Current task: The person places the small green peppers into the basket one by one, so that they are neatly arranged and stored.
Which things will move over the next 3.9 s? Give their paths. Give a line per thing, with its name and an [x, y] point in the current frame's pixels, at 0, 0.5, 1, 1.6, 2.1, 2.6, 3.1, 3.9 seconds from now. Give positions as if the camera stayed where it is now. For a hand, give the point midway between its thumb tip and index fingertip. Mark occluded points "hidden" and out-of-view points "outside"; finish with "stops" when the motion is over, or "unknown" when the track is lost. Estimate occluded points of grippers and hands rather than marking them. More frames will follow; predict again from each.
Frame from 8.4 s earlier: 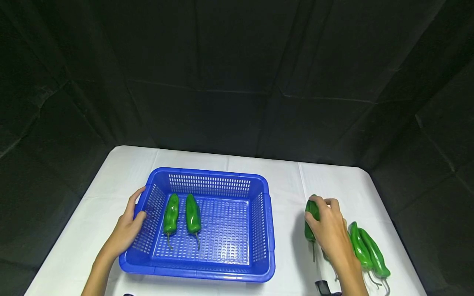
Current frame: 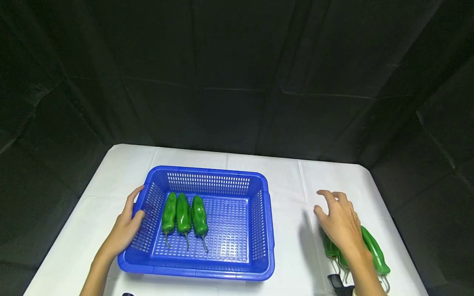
small green pepper: [328, 243] [328, 243] [328, 235] [328, 236] [328, 234] [327, 229] [324, 221] [312, 211]
right hand: [322, 197] [334, 215] [327, 223] [326, 221] [328, 217] [327, 212] [325, 205] [314, 195]

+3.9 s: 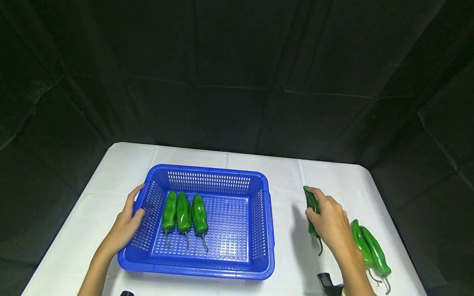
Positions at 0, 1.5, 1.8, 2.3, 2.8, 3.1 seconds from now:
small green pepper: [313, 211] [277, 192] [266, 189] [245, 188] [231, 191] [226, 194]
right hand: [314, 195] [278, 177] [267, 175] [247, 175] [234, 178] [229, 180]

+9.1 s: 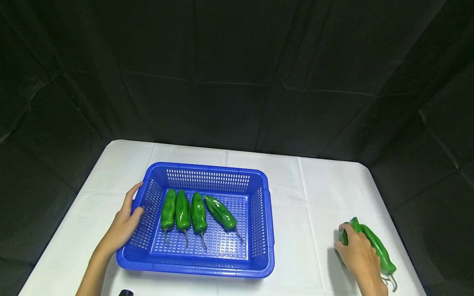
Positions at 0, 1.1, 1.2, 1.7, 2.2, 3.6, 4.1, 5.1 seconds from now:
small green pepper: [346, 243] [330, 213] [327, 210] [306, 195] [278, 185] [237, 194] [232, 203] [228, 218]
right hand: [343, 230] [328, 204] [326, 201] [306, 188] [280, 180] [240, 188] [236, 194] [234, 204]

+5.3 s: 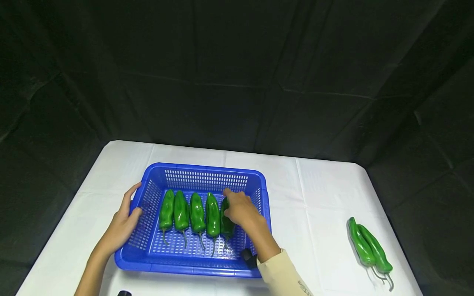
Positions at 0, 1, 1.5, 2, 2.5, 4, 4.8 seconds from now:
small green pepper: [361, 243] [361, 243] [361, 243] [361, 243] [357, 232] [354, 225] [338, 207]
right hand: [234, 200] [294, 184] [337, 204] [359, 220] [359, 227] [354, 218] [338, 201]

